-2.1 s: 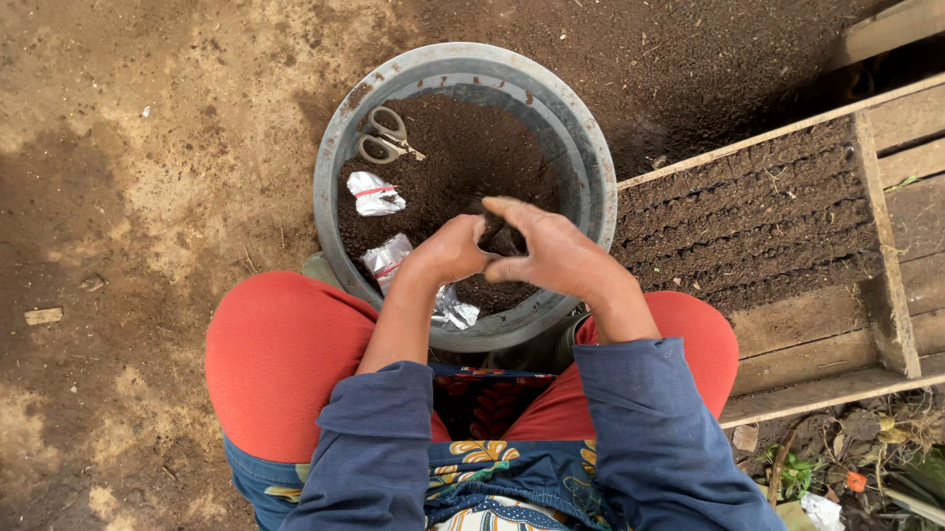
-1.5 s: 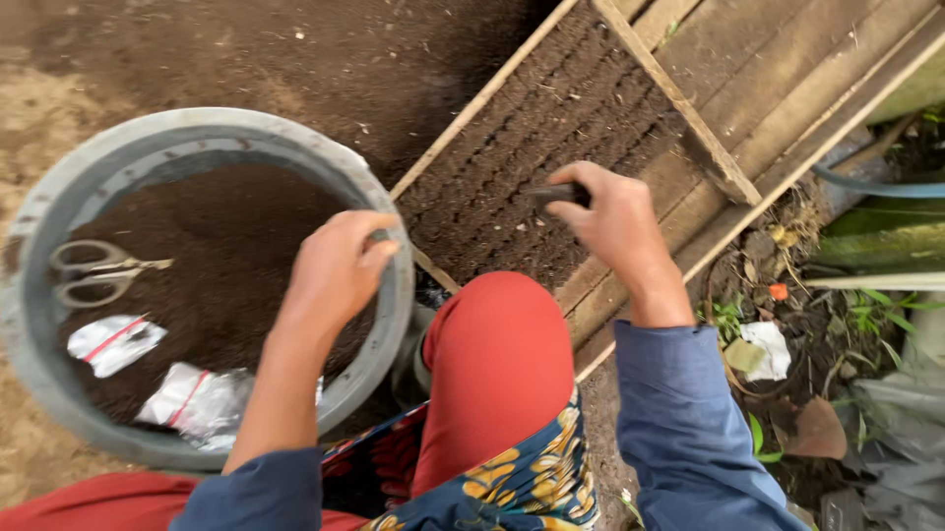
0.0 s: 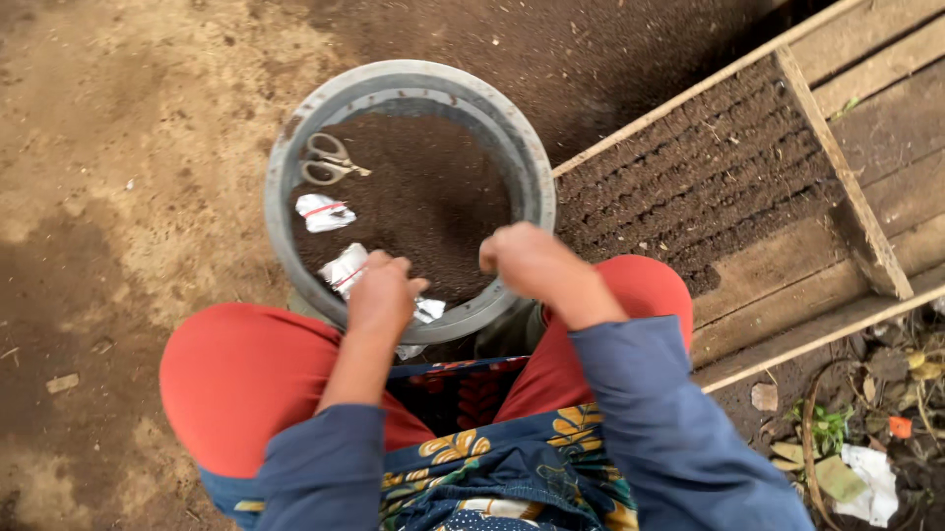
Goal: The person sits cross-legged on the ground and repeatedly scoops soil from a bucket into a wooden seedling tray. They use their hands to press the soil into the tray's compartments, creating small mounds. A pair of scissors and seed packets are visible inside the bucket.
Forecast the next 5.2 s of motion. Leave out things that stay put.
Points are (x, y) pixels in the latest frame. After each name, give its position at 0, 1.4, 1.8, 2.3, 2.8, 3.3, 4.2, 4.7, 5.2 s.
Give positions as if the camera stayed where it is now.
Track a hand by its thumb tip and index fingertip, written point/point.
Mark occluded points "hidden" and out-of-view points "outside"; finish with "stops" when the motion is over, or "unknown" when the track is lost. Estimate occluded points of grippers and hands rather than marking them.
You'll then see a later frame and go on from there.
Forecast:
small clear plastic seedling bag: hidden (421, 265) (399, 272) (418, 259) (431, 246) (443, 240) (454, 243) (557, 215) (746, 282)
left hand: (422, 288)/(410, 275) (396, 243)/(402, 230) (382, 263)/(395, 276) (403, 252)/(417, 252) (434, 251)/(430, 235) (431, 236)/(432, 205) (477, 257)/(456, 225) (555, 238)/(540, 188) (678, 279)/(681, 272)
right hand: (504, 261)/(491, 270) (418, 256)/(431, 256) (397, 247)/(399, 245) (422, 231)/(431, 220) (438, 175)/(429, 194) (469, 248)/(451, 244) (432, 177)/(436, 211) (560, 230)/(560, 205) (736, 295)/(745, 282)

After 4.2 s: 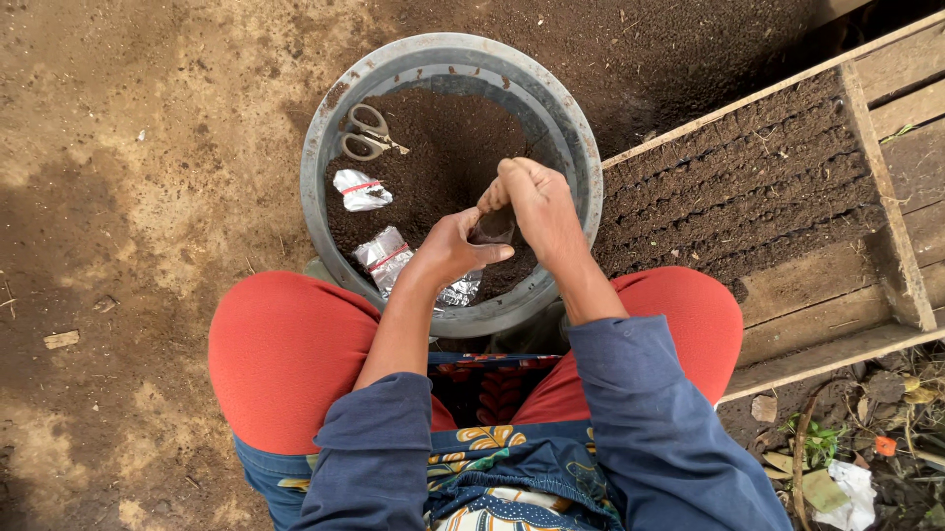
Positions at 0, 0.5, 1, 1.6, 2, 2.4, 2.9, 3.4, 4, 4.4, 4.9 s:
small clear plastic seedling bag: (490, 232) (610, 213) (774, 292) hidden hidden hidden hidden hidden hidden hidden hidden
small clear plastic seedling bag: hidden hidden hidden hidden hidden (463, 254) (475, 238) (452, 229) (485, 228) (489, 221) (489, 215)
left hand: (516, 249)/(492, 212) (603, 237)/(588, 182) (711, 285)/(712, 277) (724, 237)/(723, 233) (458, 271)/(433, 251) (470, 246)/(467, 244) (463, 208)/(473, 201) (435, 224)/(450, 234) (480, 231)/(490, 221) (490, 231)/(482, 212) (492, 238)/(489, 204)
right hand: (494, 165)/(494, 202) (615, 231)/(619, 205) (763, 304)/(773, 292) (728, 273)/(742, 283) (709, 163)/(712, 166) (488, 255)/(487, 221) (479, 232)/(491, 229) (469, 200)/(469, 186) (507, 148)/(493, 157) (506, 169)/(493, 182) (510, 221)/(494, 207)

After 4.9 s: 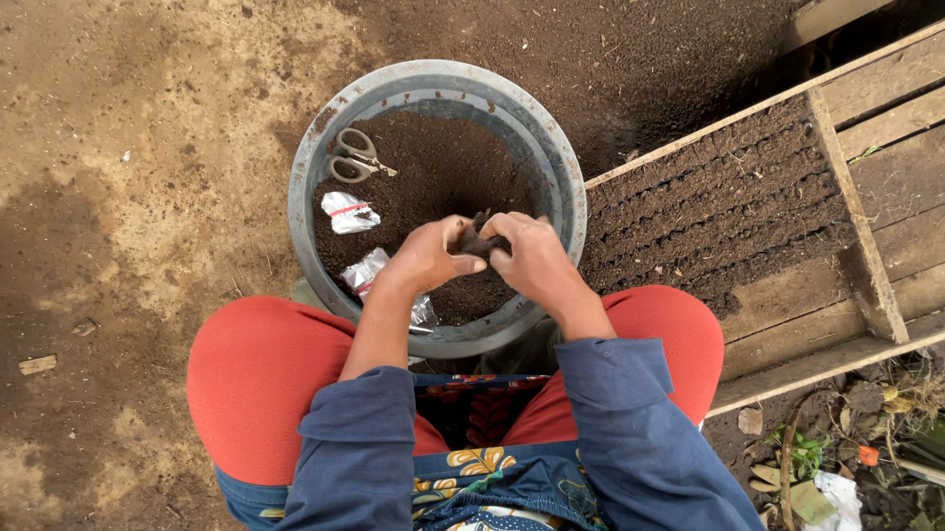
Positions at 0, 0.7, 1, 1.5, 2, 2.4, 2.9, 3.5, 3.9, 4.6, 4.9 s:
small clear plastic seedling bag: (477, 242) (481, 242) (488, 245) (724, 236) (736, 297) hidden hidden hidden hidden hidden hidden
small clear plastic seedling bag: hidden hidden hidden hidden hidden hidden hidden (414, 296) (448, 258) (454, 249) (459, 252)
left hand: (480, 264)/(477, 230) (505, 259)/(488, 230) (503, 267)/(496, 243) (660, 254)/(667, 203) (724, 324)/(736, 302) (679, 321)/(703, 298) (540, 247)/(539, 241) (420, 273)/(411, 274) (431, 253)/(433, 263) (441, 233)/(441, 235) (455, 235)/(452, 250)
right hand: (497, 248)/(482, 235) (522, 161)/(512, 194) (485, 208)/(479, 221) (709, 248)/(720, 223) (736, 306)/(742, 294) (707, 296)/(716, 302) (692, 211)/(686, 190) (475, 259)/(464, 257) (449, 241)/(455, 243) (449, 235)/(457, 241) (452, 262)/(462, 258)

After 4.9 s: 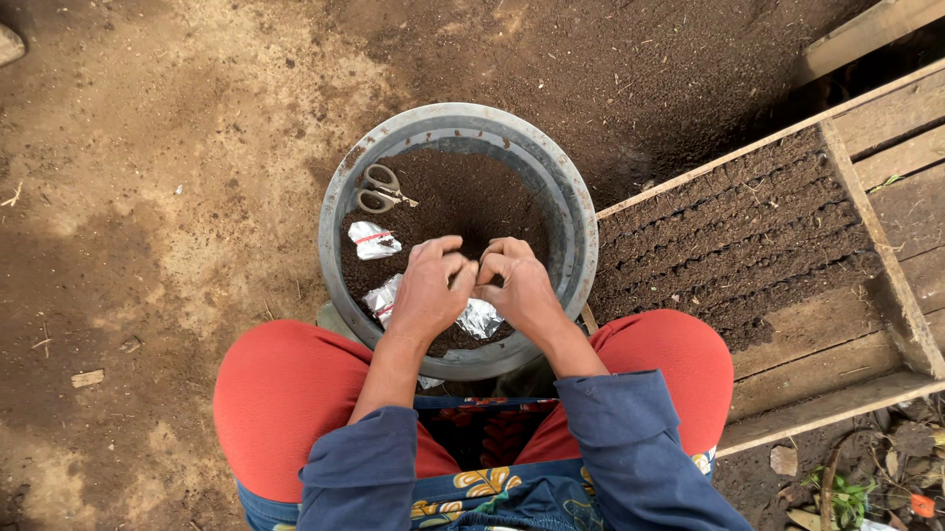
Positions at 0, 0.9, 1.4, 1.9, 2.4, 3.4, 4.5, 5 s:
small clear plastic seedling bag: (478, 280) (454, 268) (478, 272) (487, 258) (477, 260) (642, 256) hidden hidden
left hand: (474, 264)/(472, 278) (440, 268)/(451, 264) (481, 272)/(479, 252) (476, 262)/(477, 231) (500, 278)/(486, 270) (575, 267)/(569, 221) (758, 318)/(747, 310) (471, 341)/(462, 318)
right hand: (471, 290)/(480, 286) (451, 246)/(462, 240) (496, 204)/(482, 215) (508, 275)/(498, 268) (494, 275)/(486, 259) (635, 269)/(638, 244) (752, 320)/(764, 331) (652, 215)/(645, 211)

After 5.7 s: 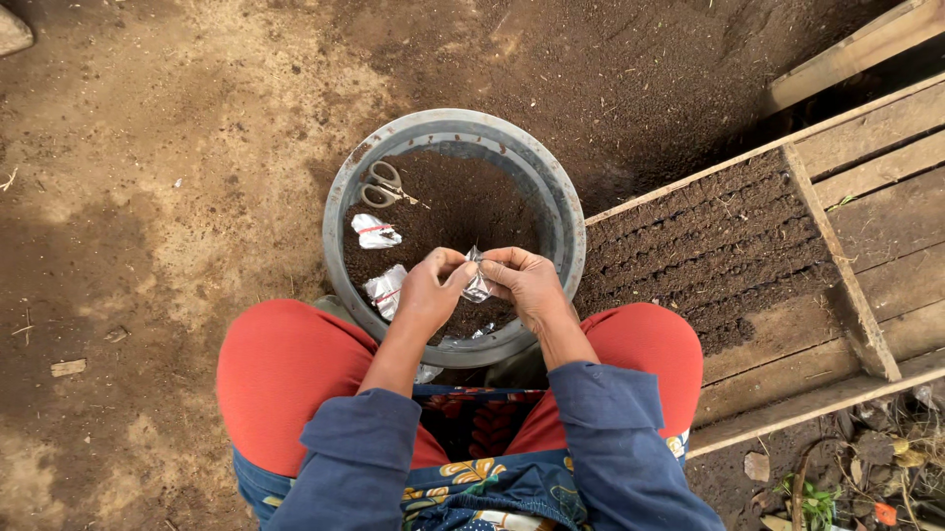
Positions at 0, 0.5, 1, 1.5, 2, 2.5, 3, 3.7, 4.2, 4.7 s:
small clear plastic seedling bag: (475, 276) (467, 285) (457, 282) (472, 269) (482, 265) (477, 268) (490, 264) (789, 311) hidden hidden
left hand: (474, 267)/(465, 264) (464, 280)/(464, 289) (440, 271)/(454, 274) (474, 279)/(471, 261) (479, 274)/(478, 240) (494, 284)/(487, 263) (510, 292)/(510, 265) (707, 320)/(706, 309) (713, 355)/(722, 342) (675, 242)/(671, 249)
right hand: (480, 265)/(485, 257) (462, 293)/(473, 285) (448, 281)/(455, 275) (493, 214)/(482, 227) (504, 281)/(490, 270) (490, 243)/(488, 246) (485, 264)/(482, 230) (783, 316)/(791, 299) (733, 335)/(737, 332) (739, 309)/(748, 298)

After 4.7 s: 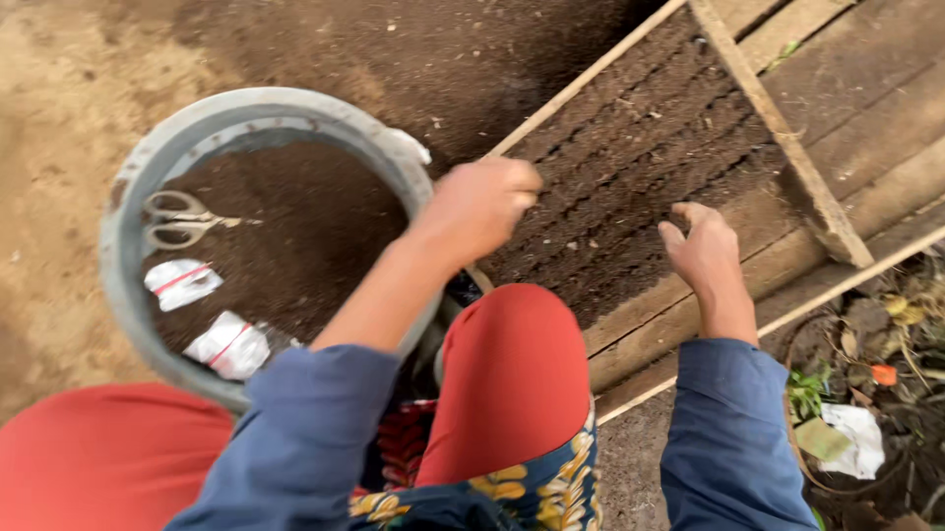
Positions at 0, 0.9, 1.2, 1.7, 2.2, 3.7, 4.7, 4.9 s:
small clear plastic seedling bag: hidden (338, 307) (342, 293) (306, 301) (273, 313) (290, 266) (358, 274) (495, 218)
left hand: (524, 197)/(527, 204) (335, 291)/(334, 283) (345, 295)/(341, 277) (274, 283)/(291, 271) (256, 297)/(270, 299) (315, 285)/(312, 273) (377, 300)/(375, 260) (457, 247)/(440, 197)
right hand: (663, 228)/(675, 210) (321, 300)/(327, 288) (321, 285)/(335, 265) (313, 297)/(321, 288) (304, 294)/(322, 253) (319, 307)/(326, 270) (352, 288)/(345, 272) (496, 238)/(489, 208)

